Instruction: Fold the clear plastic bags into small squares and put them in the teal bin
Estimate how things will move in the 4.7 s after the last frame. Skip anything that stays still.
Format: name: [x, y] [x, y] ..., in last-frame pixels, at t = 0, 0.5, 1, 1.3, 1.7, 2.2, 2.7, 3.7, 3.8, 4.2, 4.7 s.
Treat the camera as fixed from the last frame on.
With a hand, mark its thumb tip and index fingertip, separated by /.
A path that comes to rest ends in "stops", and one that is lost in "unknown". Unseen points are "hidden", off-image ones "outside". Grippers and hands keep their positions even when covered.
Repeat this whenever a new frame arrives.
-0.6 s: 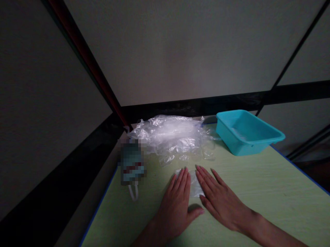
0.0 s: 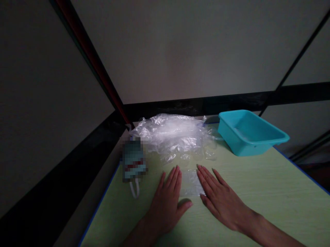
folded clear plastic bag: [191, 183] [193, 183] [190, 192] [192, 192] [191, 190] [190, 190] [190, 188] [189, 187] [190, 188] [190, 189] [190, 191]
left hand: [189, 202]/[185, 174] [175, 196]/[176, 170] [163, 178]/[163, 163] [190, 206]/[187, 177] [195, 211]/[187, 177] [199, 231]/[201, 190] [204, 243]/[207, 200] outside/[208, 203] outside/[207, 204] outside/[199, 210] [172, 197]/[176, 175]
right hand: [203, 195]/[195, 174] [212, 182]/[203, 166] [209, 192]/[204, 186] [208, 191]/[208, 194] [209, 198]/[209, 205] [211, 204]/[211, 208] [211, 202]/[211, 207] [212, 204]/[211, 210] stops

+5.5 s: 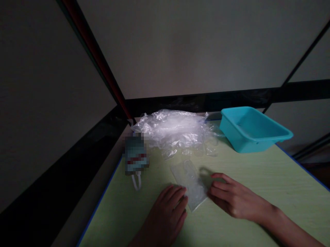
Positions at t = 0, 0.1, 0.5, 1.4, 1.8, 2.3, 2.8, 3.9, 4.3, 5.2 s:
folded clear plastic bag: [190, 184] [190, 184] [190, 185] [191, 185] [190, 186] [187, 176] [187, 175] [183, 176] stops
left hand: [184, 211]/[191, 200] [184, 211]/[190, 200] [184, 211]/[191, 196] [185, 203]/[191, 196] [184, 202]/[191, 199] [176, 179]/[175, 166] [178, 184]/[171, 164] [178, 186]/[173, 170] [183, 201]/[184, 174] [182, 211]/[187, 181]
right hand: [211, 195]/[211, 203] [211, 195]/[212, 203] [210, 197]/[206, 198] [210, 204]/[199, 192] [208, 201]/[198, 197] [193, 171]/[199, 174] [195, 170]/[197, 168] [190, 192]/[181, 171] [190, 194]/[181, 172] [190, 196]/[181, 173]

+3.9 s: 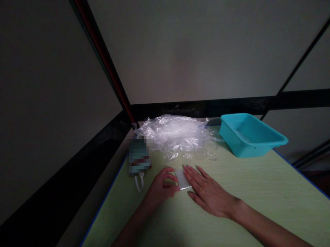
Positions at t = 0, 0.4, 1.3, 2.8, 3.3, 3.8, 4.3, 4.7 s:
folded clear plastic bag: [184, 179] [185, 181] [184, 181] [184, 180] [187, 180] [187, 180] [194, 182] [196, 184]
left hand: [179, 188]/[175, 173] [184, 204]/[185, 177] [183, 214]/[188, 184] unknown
right hand: [191, 195]/[182, 174] [191, 196]/[182, 175] [191, 199]/[183, 176] [187, 202]/[183, 173] [197, 186]/[190, 181] [197, 186]/[191, 187] [195, 175]/[198, 167] [196, 175]/[198, 166]

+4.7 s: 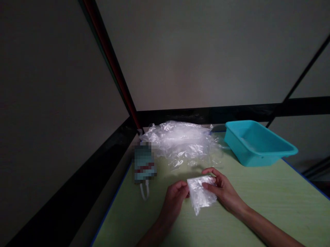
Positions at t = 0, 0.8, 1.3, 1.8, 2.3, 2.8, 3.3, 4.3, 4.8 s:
folded clear plastic bag: [202, 193] [200, 195] [200, 196] [200, 195] [198, 192] [198, 193] [198, 193] [212, 167] [191, 194]
left hand: [190, 185]/[191, 193] [188, 187]/[187, 193] [187, 184]/[186, 192] [194, 192]/[194, 188] [194, 195]/[195, 187] [195, 195]/[193, 179] [194, 197]/[188, 176] [196, 201]/[200, 183] unknown
right hand: [202, 184]/[203, 174] [200, 188]/[201, 178] [200, 188]/[201, 178] [200, 186]/[202, 176] [200, 190]/[197, 188] [199, 190]/[193, 179] [200, 193]/[195, 174] [217, 171]/[216, 162] [205, 209]/[192, 202]

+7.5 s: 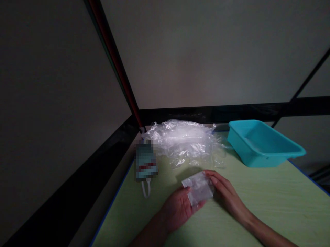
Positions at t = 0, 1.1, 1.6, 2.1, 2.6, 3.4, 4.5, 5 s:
folded clear plastic bag: [199, 188] [204, 190] [209, 186] [249, 164] [300, 156] [329, 157] [222, 168] [220, 172]
teal plastic bin: [263, 143] [263, 143] [263, 143] [263, 143] [265, 140] [287, 152] [266, 200] [267, 201]
left hand: [193, 188]/[198, 184] [195, 191]/[194, 187] [200, 194]/[205, 186] [227, 185]/[227, 179] [246, 144]/[241, 146] [247, 157]/[242, 157] [216, 190]/[202, 187] [216, 191]/[203, 188]
right hand: [211, 179]/[202, 174] [202, 185]/[202, 191] [208, 179]/[209, 185] [249, 158]/[250, 164] [302, 150]/[299, 153] outside [226, 163]/[227, 163] [226, 166]/[219, 166]

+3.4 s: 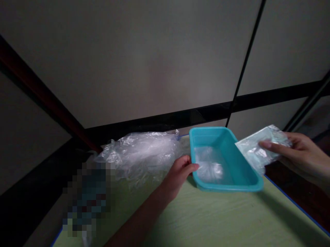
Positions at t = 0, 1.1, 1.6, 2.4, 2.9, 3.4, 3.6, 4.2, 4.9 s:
folded clear plastic bag: [262, 148] [185, 180] [185, 184] [181, 187] [189, 184] [202, 144] stops
teal plastic bin: [223, 158] [184, 246] outside [186, 241] [201, 235] [205, 214] [207, 174] [212, 145] [214, 147]
left hand: [199, 166]/[197, 166] [154, 230]/[147, 224] [155, 231]/[148, 225] [155, 230]/[153, 224] [167, 227]/[167, 223] [175, 205]/[173, 205] [188, 178]/[185, 180] [201, 144]/[202, 145] [202, 150]/[203, 151]
right hand: [258, 144]/[259, 147] [179, 179]/[182, 179] [182, 181]/[177, 182] [200, 199]/[183, 208] [198, 213]/[195, 220] [206, 179]/[193, 170] unknown

